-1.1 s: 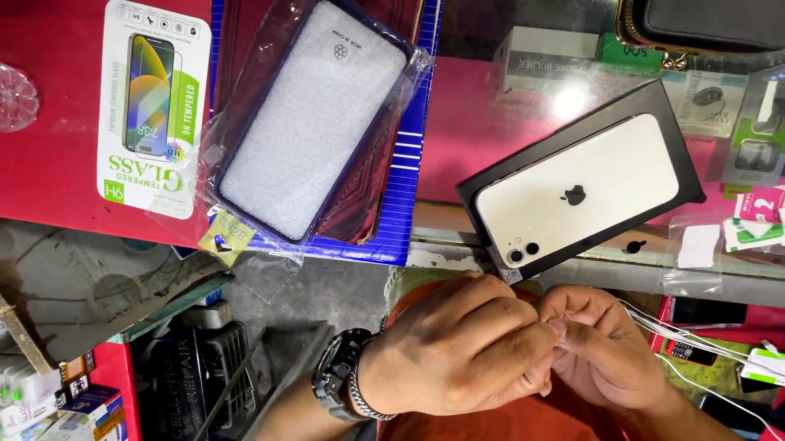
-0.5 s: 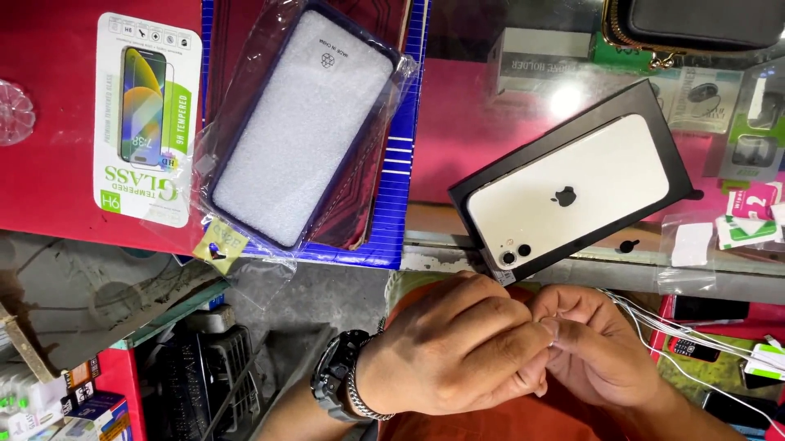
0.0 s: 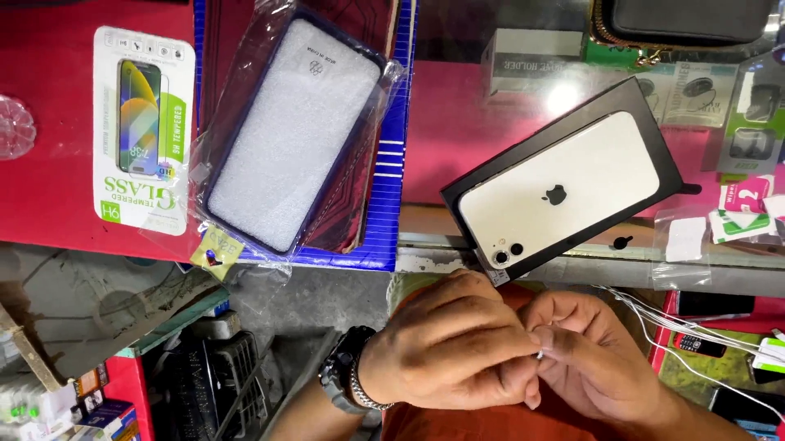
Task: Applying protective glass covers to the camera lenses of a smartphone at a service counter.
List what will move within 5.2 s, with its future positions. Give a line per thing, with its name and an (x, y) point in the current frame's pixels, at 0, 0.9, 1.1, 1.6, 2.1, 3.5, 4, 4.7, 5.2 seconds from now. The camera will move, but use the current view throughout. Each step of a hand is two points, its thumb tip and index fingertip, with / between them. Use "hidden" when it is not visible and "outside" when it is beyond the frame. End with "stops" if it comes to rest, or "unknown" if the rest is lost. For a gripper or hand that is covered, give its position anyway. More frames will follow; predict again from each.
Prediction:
round camera lens cover with metal rim: (540, 355) (495, 356) (497, 325) (502, 254) (508, 251) (509, 252) (509, 251) hidden hidden
small black round backing tab: hidden (484, 348) (560, 310) (600, 252) stops
left hand: (533, 358)/(535, 339) (516, 378)/(504, 347) (511, 338)/(507, 311) (514, 256)/(520, 250) (514, 257)/(509, 258) (514, 259)/(516, 252) (510, 267)/(515, 246) (513, 294)/(522, 251) (521, 293)/(522, 249)
right hand: (536, 334)/(532, 351) (495, 341)/(493, 353) (577, 314)/(569, 324) (613, 253)/(606, 255) (608, 251)/(601, 251) (611, 256)/(605, 256) stops

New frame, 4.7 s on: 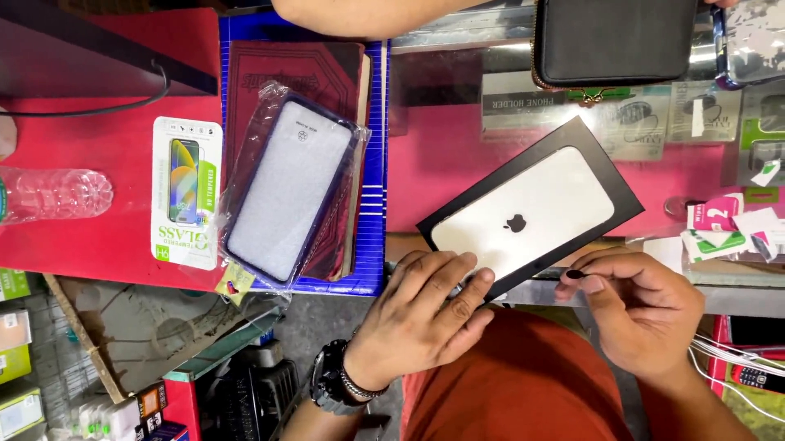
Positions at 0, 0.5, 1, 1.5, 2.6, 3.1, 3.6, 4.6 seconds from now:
left hand: (491, 314)/(488, 273) (495, 312)/(492, 272) (494, 309)/(488, 278) (499, 310)/(485, 270) (497, 311)/(493, 275) (497, 314)/(482, 277) (484, 315)/(472, 279) (493, 290)/(493, 283)

